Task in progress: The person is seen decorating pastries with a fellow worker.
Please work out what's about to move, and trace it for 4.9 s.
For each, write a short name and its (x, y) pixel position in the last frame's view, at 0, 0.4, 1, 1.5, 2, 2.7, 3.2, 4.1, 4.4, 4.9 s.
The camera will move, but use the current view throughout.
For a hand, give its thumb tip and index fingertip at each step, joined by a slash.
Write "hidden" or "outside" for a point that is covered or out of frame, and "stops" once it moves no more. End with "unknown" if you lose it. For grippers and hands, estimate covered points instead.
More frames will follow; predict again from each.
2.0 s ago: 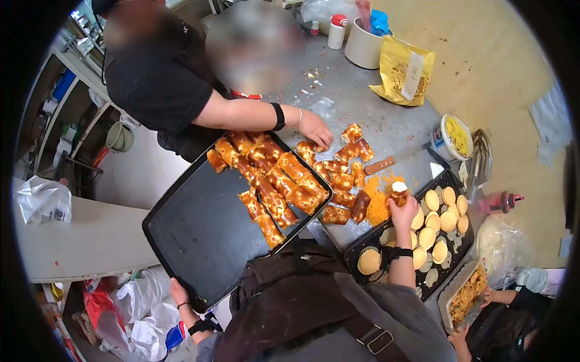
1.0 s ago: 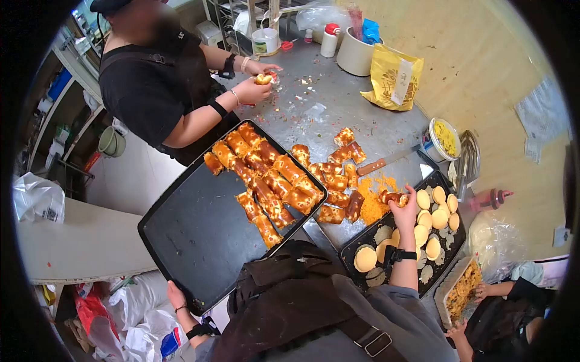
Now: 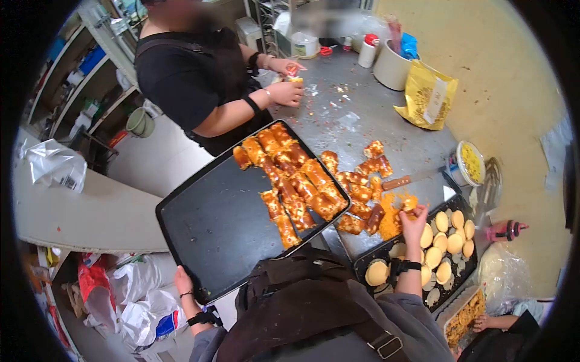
large black baking tray: (252, 210) (249, 210) (229, 216) (229, 217) (235, 213) (248, 209) (243, 205) (244, 200) (243, 200) (240, 204)
golden-brown pastry roll: (412, 212) (375, 181) (245, 167) (244, 179) (249, 174) (260, 176) stops
left hand: (178, 265)/(184, 270) (179, 265)/(186, 271) (176, 265)/(183, 269) (179, 266)/(186, 269) (178, 265)/(185, 269) (177, 263)/(184, 267) (170, 256)/(175, 259) (162, 244)/(166, 247) stops
right hand: (403, 214)/(416, 206) (369, 193)/(384, 176) (244, 175)/(251, 161) (242, 177)/(245, 166) (252, 174)/(253, 167) (361, 199)/(359, 196) (348, 205)/(346, 202) (363, 206)/(364, 185) (367, 200)/(370, 181) (380, 190)/(375, 176)

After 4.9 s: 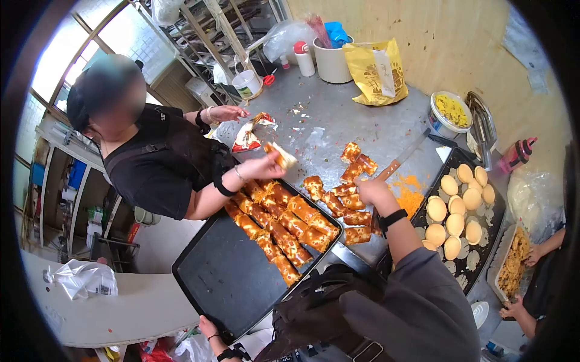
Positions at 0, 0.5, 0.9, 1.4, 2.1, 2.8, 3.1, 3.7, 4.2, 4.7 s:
golden-brown pastry roll: (281, 157) (281, 157) (281, 157) (309, 182) (399, 172) (418, 186) (406, 192) (410, 192) (406, 199) (405, 201)
left hand: (201, 314)/(204, 317) (205, 316)/(209, 320) (206, 319)/(213, 324) (209, 320)/(216, 323) (213, 321)/(216, 322) (212, 323)/(215, 324) (211, 323)/(215, 323) (212, 324)/(217, 325) stops
right hand: (365, 193)/(357, 181) (364, 208)/(356, 194) (314, 197)/(316, 172) (307, 196)/(309, 180) (415, 166)/(402, 157) (412, 191)/(422, 183) (401, 201)/(409, 193) (412, 198)/(416, 188) (404, 210)/(409, 190) (397, 210)/(411, 185)

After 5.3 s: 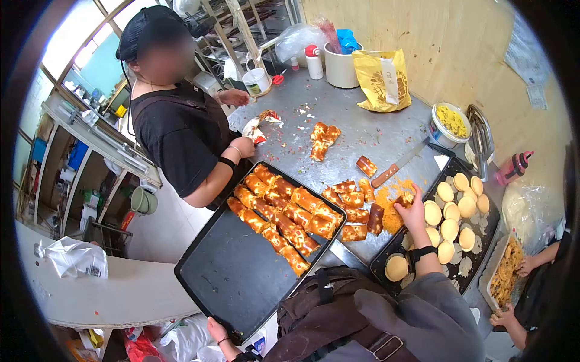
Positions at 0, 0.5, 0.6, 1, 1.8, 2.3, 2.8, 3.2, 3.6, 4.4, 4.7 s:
large black baking tray: (259, 250) (259, 249) (260, 250) (262, 251) (259, 249) (258, 253) (257, 254) (252, 257) (250, 257) (255, 252) (256, 251)
golden-brown pastry roll: (405, 199) (402, 201) (404, 203) (404, 203) (404, 197) (407, 209) (356, 186) (220, 226) (219, 218) (225, 221) (225, 221)
right hand: (397, 205)/(415, 184) (396, 209)/(407, 193) (397, 212)/(407, 197) (397, 211)/(406, 196) (397, 203)/(409, 192) (402, 216)/(411, 206) (361, 195)/(367, 188) (222, 232)/(230, 224) (222, 225)/(224, 215) (326, 240)/(330, 234) (320, 263)/(324, 254)

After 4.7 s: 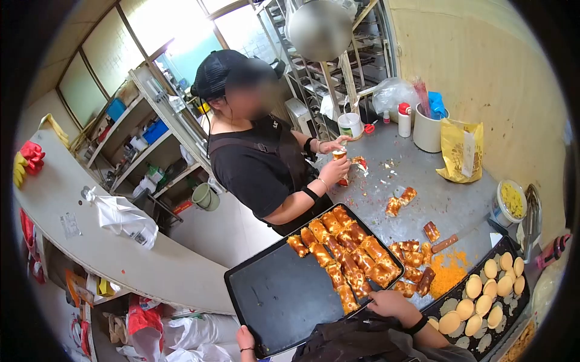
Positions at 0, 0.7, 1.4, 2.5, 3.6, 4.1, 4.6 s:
golden-brown pastry roll: (340, 157) (340, 157) (340, 157) (340, 157) (340, 157) (373, 246) (422, 252)
left hand: (242, 325)/(246, 330) (247, 330)/(250, 335) (249, 335)/(257, 333) (248, 335)/(262, 332) stops
right hand: (369, 307)/(375, 300) (370, 308)/(374, 302) (372, 305)/(375, 302) (374, 307)/(374, 301) (376, 299)/(376, 295) (367, 261)/(380, 241) (420, 265)/(430, 250)

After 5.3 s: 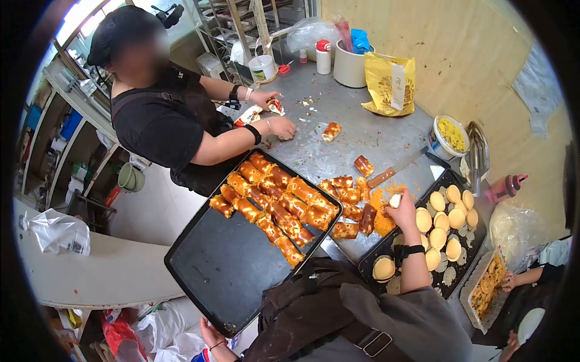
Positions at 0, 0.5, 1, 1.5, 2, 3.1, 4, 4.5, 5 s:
golden-brown pastry roll: (392, 205) (391, 203) (393, 201) (399, 196) (391, 202) (375, 190) (238, 234) (234, 229) (242, 231)
right hand: (389, 208)/(400, 191) (384, 208)/(395, 197) (388, 207)/(399, 195) (399, 203)/(408, 189) (385, 212)/(398, 193) (369, 199)/(380, 186) (246, 240)/(243, 225) (240, 233)/(241, 225) (252, 228)/(256, 230)

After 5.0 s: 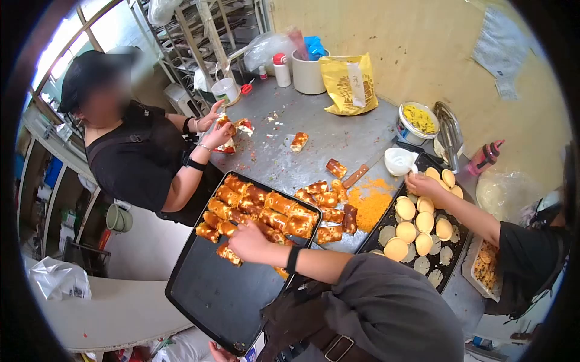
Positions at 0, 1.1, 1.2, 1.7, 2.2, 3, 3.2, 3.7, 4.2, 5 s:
red and white cream piping bag: (232, 137) (232, 137) (232, 137) (232, 137) (275, 162) (382, 141) (402, 158) (433, 169) (423, 168) (417, 174)
right hand: (237, 248)/(242, 249) (320, 169)/(316, 155) (305, 174)/(302, 159) (276, 197)/(274, 182) (246, 189)/(265, 162) (377, 144)/(381, 129) (406, 157)/(403, 157) (429, 168)/(424, 156) (414, 165)/(416, 154) (420, 159)/(416, 145)

